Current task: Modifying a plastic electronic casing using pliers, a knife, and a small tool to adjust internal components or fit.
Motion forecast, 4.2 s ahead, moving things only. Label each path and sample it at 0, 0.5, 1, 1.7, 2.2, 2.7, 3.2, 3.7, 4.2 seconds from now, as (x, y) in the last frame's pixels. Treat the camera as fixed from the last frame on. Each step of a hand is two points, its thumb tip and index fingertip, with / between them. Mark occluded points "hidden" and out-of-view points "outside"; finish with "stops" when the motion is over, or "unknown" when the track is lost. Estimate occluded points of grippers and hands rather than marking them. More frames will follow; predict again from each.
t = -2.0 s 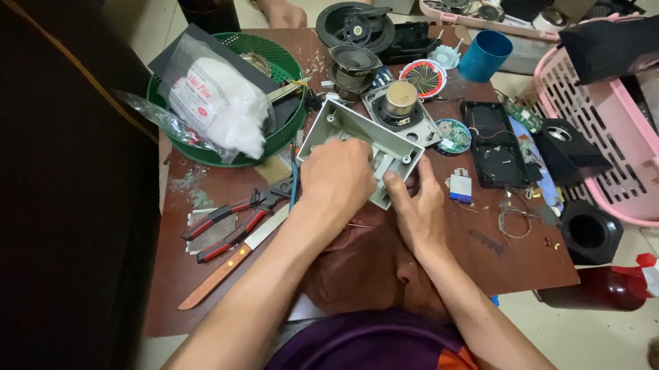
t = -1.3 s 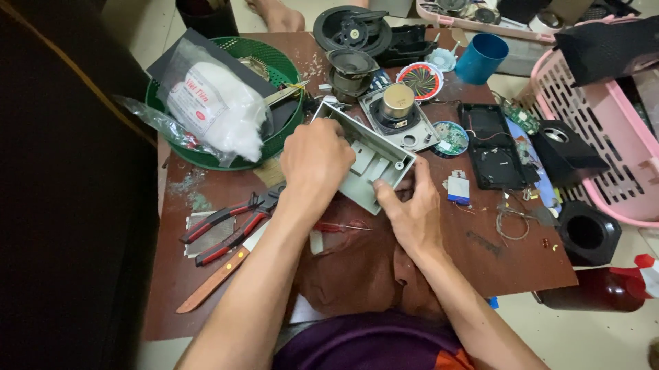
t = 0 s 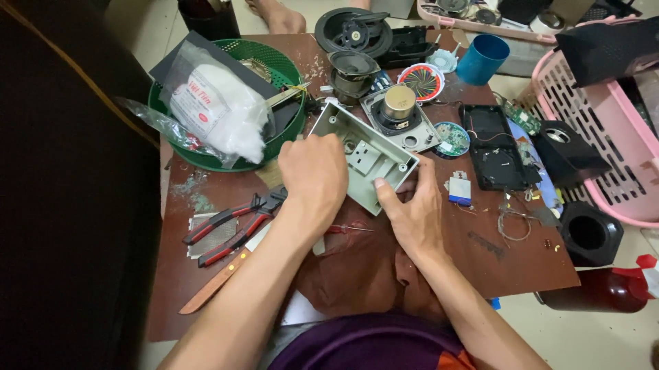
metal tweezers: hidden hidden hidden hidden hidden (297, 178) (326, 162) (323, 151) (328, 159)
left hand: (321, 157)/(327, 163) (325, 157)/(331, 161) (330, 150)/(336, 155) (348, 170)/(356, 172) (353, 183)/(361, 182) (287, 194)/(294, 178) (320, 182)/(331, 174) (311, 171)/(318, 159) (316, 181)/(326, 173)
right hand: (374, 180)/(403, 156) (373, 180)/(402, 159) (380, 178)/(404, 162) (376, 178)/(402, 162) (368, 180)/(401, 156) (363, 199)/(406, 141) stops

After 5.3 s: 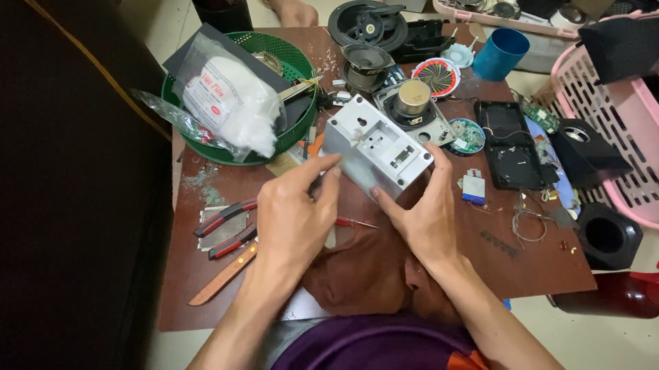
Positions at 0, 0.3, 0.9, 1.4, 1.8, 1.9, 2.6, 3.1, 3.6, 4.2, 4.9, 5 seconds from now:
metal tweezers: (335, 162) (363, 146) hidden hidden hidden hidden hidden (355, 152) (384, 176) (357, 155) (365, 152) (364, 152)
small dirty cotton wad: (357, 135) (372, 136) (374, 127) hidden hidden hidden hidden (378, 145) (408, 169) hidden hidden hidden
left hand: (333, 174)/(341, 159) (354, 156)/(361, 151) (363, 155)/(367, 146) (367, 155)/(373, 150) (362, 156)/(369, 150) (369, 161)/(379, 158) (358, 153)/(364, 148) (350, 160)/(364, 157) (376, 183)/(386, 178) (358, 165)/(356, 143) (381, 155)/(370, 146) (379, 155)/(370, 147)
right hand: (371, 191)/(429, 141) (371, 194)/(421, 145) (368, 191)/(418, 144) (366, 190)/(418, 144) (363, 193)/(417, 145) (364, 191)/(419, 146) (364, 195)/(420, 150) (376, 181)/(432, 131) (410, 166)/(395, 148) (369, 192)/(428, 177) (377, 176)/(429, 166) (377, 170)/(425, 162)

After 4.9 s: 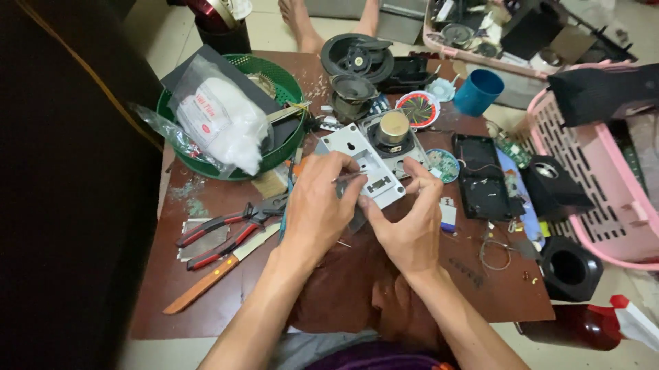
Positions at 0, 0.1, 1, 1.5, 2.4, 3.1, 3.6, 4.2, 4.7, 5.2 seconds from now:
metal tweezers: (348, 177) (348, 177) (369, 172) hidden hidden (337, 174) (335, 184) (366, 166) (363, 174) (351, 155)
left hand: (364, 180)/(354, 171) (362, 180)/(354, 172) (374, 171)/(371, 172) (362, 162)/(357, 160) (364, 163)/(359, 159) (364, 175)/(355, 168) (358, 184)/(351, 178) (369, 168)/(369, 166) (376, 175)/(375, 171) (369, 163)/(369, 160)
right hand: (359, 200)/(409, 192) (360, 194)/(406, 188) (370, 189)/(401, 192) (368, 197)/(400, 195) (362, 192)/(404, 184) (429, 182)/(415, 182) (388, 188)/(390, 176) (367, 205)/(404, 168) (369, 205)/(404, 166) (364, 206)/(404, 168)

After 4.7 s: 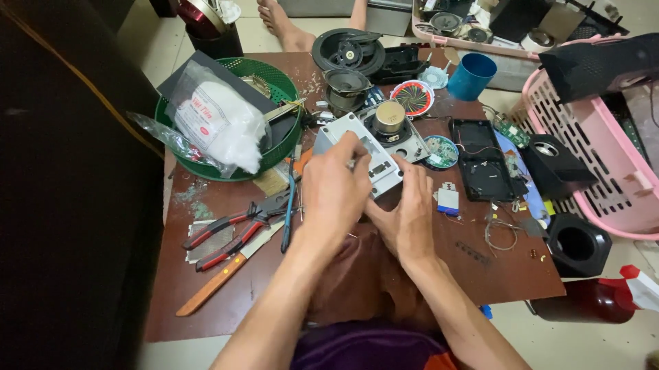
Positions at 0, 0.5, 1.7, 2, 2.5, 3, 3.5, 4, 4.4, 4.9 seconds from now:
metal tweezers: (352, 162) (340, 144) hidden hidden (314, 151) (331, 181) (346, 184) (363, 190) stops
left hand: (365, 162)/(364, 159) (357, 152)/(357, 148) (341, 173)/(340, 172) (329, 164)/(331, 161) (332, 151)/(329, 147) (358, 180)/(350, 178) (362, 177)/(362, 171) (373, 180)/(371, 177) (379, 180)/(374, 178) (378, 178)/(375, 176)
right hand: (360, 193)/(392, 153) (354, 195)/(392, 155) (360, 198)/(374, 153) (357, 196)/(375, 145) (361, 183)/(389, 136) (376, 176)/(372, 160) (365, 176)/(407, 172) (380, 183)/(414, 173) stops

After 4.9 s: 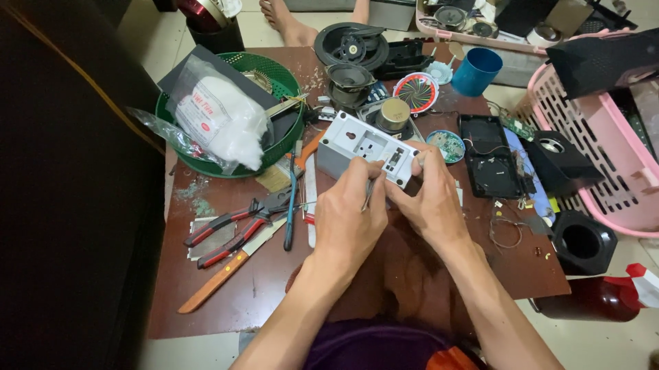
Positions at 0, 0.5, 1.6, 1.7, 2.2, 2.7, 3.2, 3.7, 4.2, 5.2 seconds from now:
gray plastic speaker casing: (368, 153) (368, 153) (366, 154) (366, 154) (367, 153) (365, 153) (374, 147) (364, 172) (370, 156) (392, 178)
metal tweezers: (369, 193) (373, 193) (372, 193) (374, 192) (381, 193) (372, 200) (338, 183) (310, 197) (307, 180) (336, 188)
small dirty cotton wad: hidden hidden hidden hidden hidden hidden hidden (428, 193) (436, 187) (458, 210)
left hand: (382, 177)/(378, 175) (384, 177)/(381, 175) (381, 181)/(378, 178) (383, 179)/(380, 176) (386, 181)/(386, 176) (378, 188)/(379, 190) (348, 180)/(347, 176) (325, 203)/(315, 193) (318, 199)/(304, 184) (339, 196)/(336, 187)
right hand: (386, 183)/(418, 173) (384, 180)/(418, 172) (385, 181)/(415, 172) (385, 182)/(414, 171) (387, 180)/(417, 170) (388, 184)/(415, 171) (386, 176)/(430, 174) (374, 192)/(422, 199) (386, 181)/(427, 197) (406, 206)/(446, 218)

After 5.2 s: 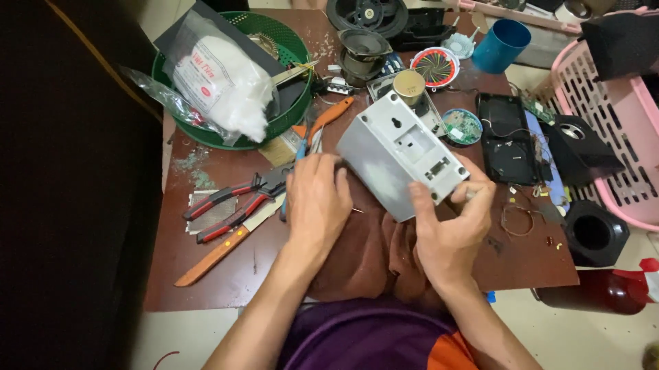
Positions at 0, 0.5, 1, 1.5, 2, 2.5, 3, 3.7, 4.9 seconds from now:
gray plastic speaker casing: (402, 156) (438, 166) (430, 172) (421, 153) (390, 143) stops
metal tweezers: (339, 164) (364, 113) (351, 155) (361, 156) (376, 157) (393, 147) (386, 143) (400, 147) (398, 144)
small dirty cotton wad: (471, 193) (507, 210) (500, 211) (486, 198) hidden hidden hidden hidden hidden
left hand: (342, 174)/(339, 163) (365, 139)/(365, 132) (335, 144)/(338, 135) (341, 142)/(339, 139) (371, 165)/(369, 160) (390, 151)/(377, 158) (379, 144)/(371, 148) (393, 148)/(385, 153) (392, 149)/(382, 156)
right hand: (415, 187)/(457, 201) (453, 193)/(486, 215) (447, 196)/(483, 215) (438, 180)/(468, 203) (381, 167)/(430, 181) (387, 167)/(421, 179) (380, 172)/(419, 182) (382, 169)/(420, 183) (391, 169)/(421, 179)

